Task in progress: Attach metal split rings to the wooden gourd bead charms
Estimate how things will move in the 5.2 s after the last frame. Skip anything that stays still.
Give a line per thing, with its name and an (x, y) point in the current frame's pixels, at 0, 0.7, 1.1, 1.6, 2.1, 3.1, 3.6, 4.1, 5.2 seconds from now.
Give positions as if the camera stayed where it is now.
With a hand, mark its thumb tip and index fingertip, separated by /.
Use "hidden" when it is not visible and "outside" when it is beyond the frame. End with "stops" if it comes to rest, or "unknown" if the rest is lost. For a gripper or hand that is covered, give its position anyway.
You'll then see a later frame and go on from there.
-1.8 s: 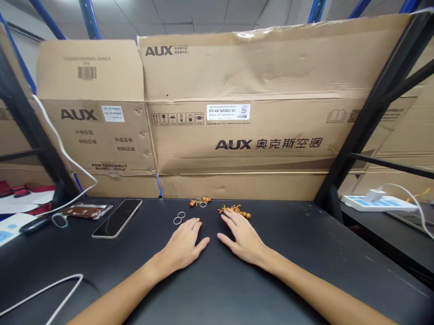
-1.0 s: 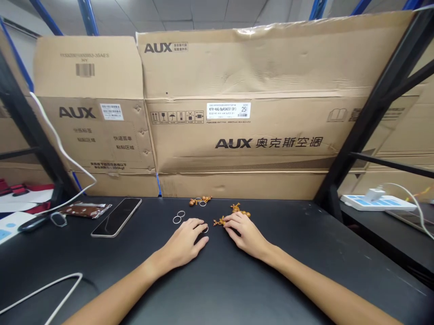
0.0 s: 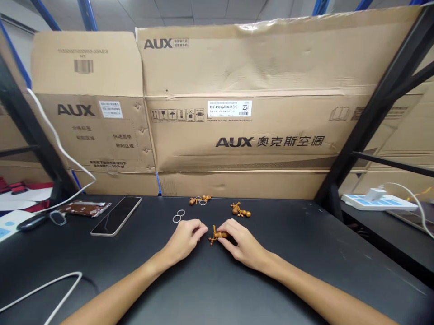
left hand: (207, 227)/(207, 235) (214, 235)/(213, 241) (214, 233)/(212, 238) (214, 232)/(211, 242) (213, 231)/(213, 242) (213, 234)/(213, 241) (214, 237)/(213, 241) (213, 237)/(211, 243) (212, 234)/(211, 240)

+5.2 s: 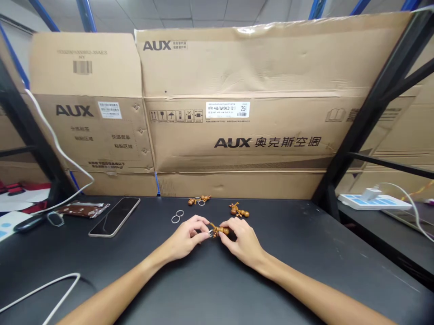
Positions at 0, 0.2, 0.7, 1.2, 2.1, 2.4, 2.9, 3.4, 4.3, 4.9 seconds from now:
wooden gourd bead charm: (220, 230) (219, 235) (211, 225) (209, 199) stops
wooden gourd bead charm: (234, 209) (234, 209) (234, 209) (234, 209) (234, 209) (234, 209) (231, 209) (222, 214) (220, 227) (219, 227)
metal split ring: (211, 233) (209, 232) (204, 230) (207, 204) stops
metal split ring: (175, 219) (175, 219) (175, 219) (175, 219) (175, 219) (175, 219) hidden hidden (199, 228) (198, 229)
left hand: (211, 234)/(209, 240) (209, 232)/(208, 239) (210, 243)/(208, 247) (208, 241)/(208, 223) (208, 240)/(208, 223) (208, 239)/(207, 223) (207, 239)/(202, 221) (205, 235)/(203, 221) (200, 229)/(204, 228) (200, 230)/(201, 226)
right hand: (222, 232)/(221, 231) (220, 237)/(218, 237) (218, 240)/(222, 245) (215, 246)/(210, 223) unknown

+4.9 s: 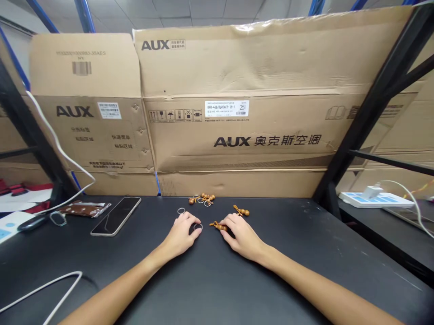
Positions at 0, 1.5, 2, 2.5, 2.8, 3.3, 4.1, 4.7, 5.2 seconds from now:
wooden gourd bead charm: (219, 226) (221, 228) (220, 230) (221, 231) (223, 232) (224, 234) (225, 236) (223, 233) (224, 239)
metal split ring: (198, 227) (203, 233) (206, 231) (209, 232) (209, 233) (210, 234) (211, 237) stops
left hand: (200, 228)/(202, 225) (208, 229)/(205, 234) (210, 232)/(210, 238) (211, 235)/(209, 234) (211, 236)/(210, 233) (212, 237)/(211, 234) (214, 242)/(214, 237) (212, 238)/(212, 243) (213, 241)/(211, 245)
right hand: (223, 230)/(220, 229) (223, 233)/(221, 229) (221, 234)/(216, 229) (220, 234)/(216, 230) (220, 233)/(221, 235) (219, 232)/(219, 236) (216, 235)/(217, 240) (216, 233)/(216, 236) (217, 239)/(218, 243)

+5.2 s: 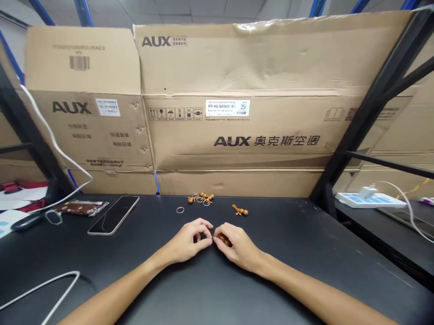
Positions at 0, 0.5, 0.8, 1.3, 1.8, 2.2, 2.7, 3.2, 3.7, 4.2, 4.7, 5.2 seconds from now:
wooden gourd bead charm: (223, 238) (223, 239) (224, 234) (225, 234) (223, 239) (224, 236) (224, 235) (215, 231) (203, 200) stops
wooden gourd bead charm: (241, 210) (241, 210) (241, 210) (241, 210) (241, 210) (241, 210) (241, 210) (241, 210) (241, 210) (241, 210) (241, 210) (233, 217)
metal split ring: (180, 209) (180, 209) (180, 209) (180, 209) (180, 209) (180, 209) (180, 209) (180, 209) (180, 209) (180, 209) (180, 209) (189, 217)
left hand: (212, 241)/(211, 245) (213, 240)/(211, 244) (212, 237)/(211, 242) (213, 240)/(212, 245) (214, 243)/(212, 245) (212, 240)/(212, 244) (209, 240)/(211, 246) (206, 235)/(205, 235) (207, 239)/(209, 223) (203, 237)/(208, 221) (203, 236)/(207, 220) (201, 229)/(193, 213)
right hand: (217, 238)/(217, 242) (217, 238)/(218, 242) (219, 234)/(219, 237) (219, 233)/(219, 237) (217, 239)/(216, 242) (218, 235)/(218, 239) (217, 235)/(217, 237) (217, 233)/(218, 233) (214, 240)/(211, 221) unknown

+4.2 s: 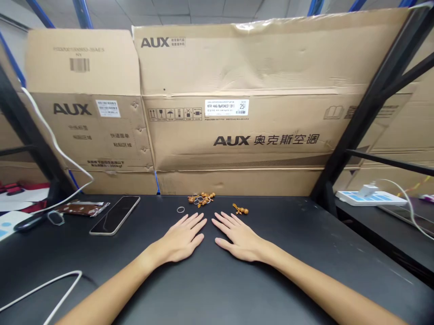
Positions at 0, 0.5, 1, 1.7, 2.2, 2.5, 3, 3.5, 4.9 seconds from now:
wooden gourd bead charm: (241, 209) (241, 209) (234, 217) (222, 227) (221, 230) (221, 233) (219, 235) stops
metal split ring: (180, 209) (180, 209) (190, 217) (204, 227) (207, 230) (205, 228) (211, 232) stops
left hand: (203, 236)/(208, 220) (203, 235)/(207, 220) (202, 228)/(193, 213) (202, 229)/(207, 230) (204, 231)/(205, 235) (204, 229)/(205, 236) (211, 230)/(212, 241) (211, 229)/(212, 243) (213, 236)/(212, 241)

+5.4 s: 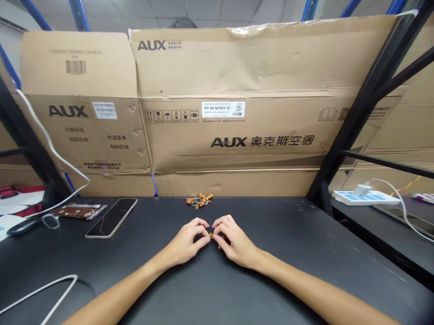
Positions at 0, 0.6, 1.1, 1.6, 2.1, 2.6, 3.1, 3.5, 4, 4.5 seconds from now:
wooden gourd bead charm: (217, 238) (217, 234) (216, 238) (217, 235) (218, 234) (219, 233) (216, 199) stops
metal split ring: (209, 236) (209, 238) (209, 237) (210, 237) (210, 236) (208, 235) (214, 203) stops
left hand: (211, 237)/(209, 244) (210, 237)/(209, 244) (212, 241)/(210, 244) (211, 242)/(209, 245) (211, 241)/(211, 245) (207, 238)/(209, 237) (206, 239)/(207, 225) stops
right hand: (216, 235)/(217, 240) (218, 231)/(217, 236) (216, 238)/(216, 243) (217, 232)/(217, 237) (219, 229)/(218, 234) (220, 226)/(219, 228) (214, 237)/(213, 223) (213, 243)/(211, 221) (211, 261)/(206, 229) (213, 259)/(207, 227)

